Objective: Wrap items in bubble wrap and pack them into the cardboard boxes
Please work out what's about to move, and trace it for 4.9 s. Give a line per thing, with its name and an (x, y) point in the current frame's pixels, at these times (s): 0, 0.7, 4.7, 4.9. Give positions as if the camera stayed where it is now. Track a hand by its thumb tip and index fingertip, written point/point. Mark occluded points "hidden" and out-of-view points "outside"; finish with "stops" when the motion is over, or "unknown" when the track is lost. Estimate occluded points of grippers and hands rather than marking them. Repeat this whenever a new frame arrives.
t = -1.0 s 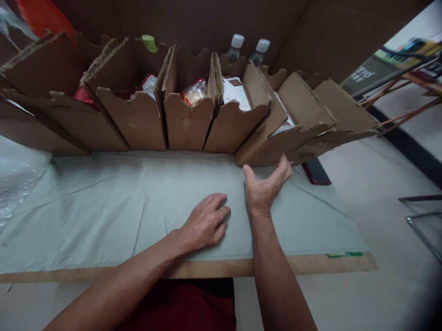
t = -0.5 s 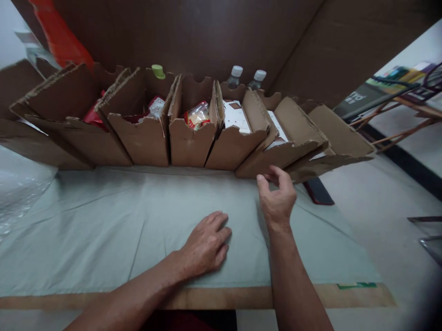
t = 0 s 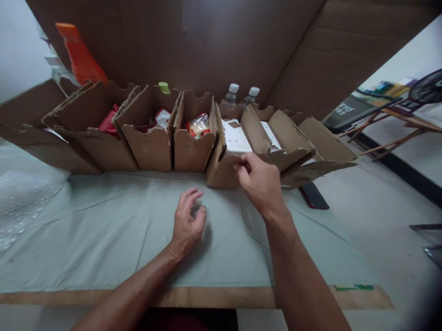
cardboard box with white and brown carton: (235, 152) (253, 218) (192, 170) (192, 170)
left hand: (201, 208)/(204, 196) (198, 228)/(190, 198) outside unknown
right hand: (237, 166)/(235, 165) (273, 268)/(279, 251) (174, 246)/(173, 240) (143, 254)/(144, 208)

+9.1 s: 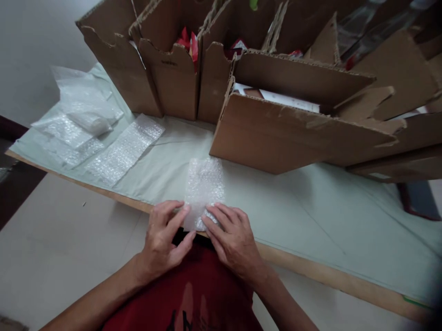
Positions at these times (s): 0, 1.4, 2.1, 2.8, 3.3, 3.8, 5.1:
cardboard box with white and brown carton: (290, 118) (290, 118) (290, 118) (290, 118) (290, 118) (310, 166) (433, 165)
bubble wrap sheet: (204, 195) (207, 203) (244, 238) (342, 113) (339, 117) stops
left hand: (190, 226)/(193, 206) (196, 211)/(193, 192) (235, 249)/(245, 225) (214, 217)/(229, 206) (198, 180)/(203, 165) (224, 192)/(216, 169) (292, 185)/(301, 150)
right hand: (211, 228)/(202, 219) (217, 205)/(212, 201) (256, 233)/(254, 238) (359, 102)/(361, 108) outside (330, 201)/(368, 162) (323, 230)/(382, 221)

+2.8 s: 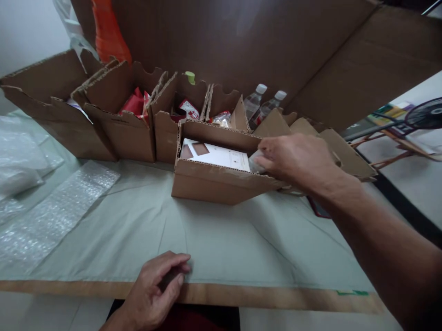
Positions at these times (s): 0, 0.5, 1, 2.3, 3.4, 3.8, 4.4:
cardboard box with white and brown carton: (221, 167) (221, 167) (239, 212) (303, 199) (293, 142) stops
cardboard box with cracker bag: (226, 108) (226, 108) (226, 108) (226, 108) (222, 131) (242, 144) (263, 202)
left hand: (177, 274)/(190, 258) (153, 237)/(159, 217) (182, 246)/(173, 218) (241, 215)/(241, 184) (226, 196)/(226, 188) (192, 218)/(187, 204) (184, 232)/(181, 220)
right hand: (263, 156)/(266, 157) (313, 164)/(306, 166) (264, 238)/(277, 201) (269, 254)/(298, 239) (225, 144)/(223, 129) (258, 189)/(253, 169) (299, 244)/(281, 243)

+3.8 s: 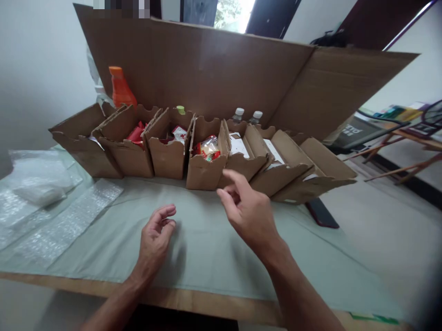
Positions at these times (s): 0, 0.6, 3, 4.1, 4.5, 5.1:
cardboard box with cracker bag: (207, 156) (226, 200) (258, 187) stops
bubble wrap strip: (69, 221) (69, 221) (85, 211) (187, 240) (182, 242) (180, 235)
left hand: (175, 220)/(174, 210) (166, 231)/(166, 222) (78, 200)/(76, 194) (175, 205)/(178, 196) (165, 295)/(185, 264) (166, 253)/(171, 234)
right hand: (221, 189)/(218, 175) (254, 233)/(239, 233) (230, 251)/(228, 245) (210, 264)/(210, 241) (202, 270)/(196, 262) (199, 264)/(197, 251)

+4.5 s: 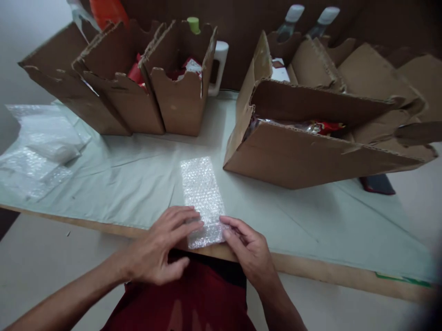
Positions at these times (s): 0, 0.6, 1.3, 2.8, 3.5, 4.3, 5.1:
cardboard box with cracker bag: (318, 140) (318, 140) (318, 140) (318, 140) (324, 140) (305, 158) (263, 190)
bubble wrap strip: (202, 202) (197, 196) (200, 205) (291, 220) (322, 165) (322, 187) (322, 187)
left hand: (187, 246)/(206, 223) (186, 211)/(190, 194) (185, 215)/(190, 209) (249, 199)/(258, 165) (266, 157)/(282, 159) (236, 183)/(231, 155) (193, 208)/(183, 176)
right hand: (224, 229)/(216, 220) (221, 224)/(219, 212) (214, 224)/(208, 215) (301, 239)/(299, 224) (332, 148)/(344, 157) (307, 196)/(306, 189) (275, 226)/(277, 214)

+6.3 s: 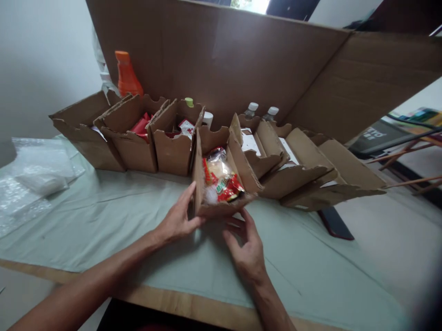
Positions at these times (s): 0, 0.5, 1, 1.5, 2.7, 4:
cardboard box with cracker bag: (221, 175) (220, 149) (207, 135) stops
cardboard box with dark red packet: (176, 138) (176, 138) (176, 138) (170, 145) (248, 185) (237, 185)
bubble wrap piece: (40, 165) (40, 165) (40, 165) (40, 165) (40, 165) (105, 205)
left hand: (206, 218)/(200, 186) (197, 174)/(195, 173) (171, 237)/(180, 228) (144, 242)/(151, 230) (161, 220)/(166, 201) (134, 220)/(143, 217)
right hand: (226, 229)/(238, 206) (223, 226)/(220, 215) (212, 205)/(208, 190) (180, 160)/(176, 161) (245, 233)/(251, 220) unknown

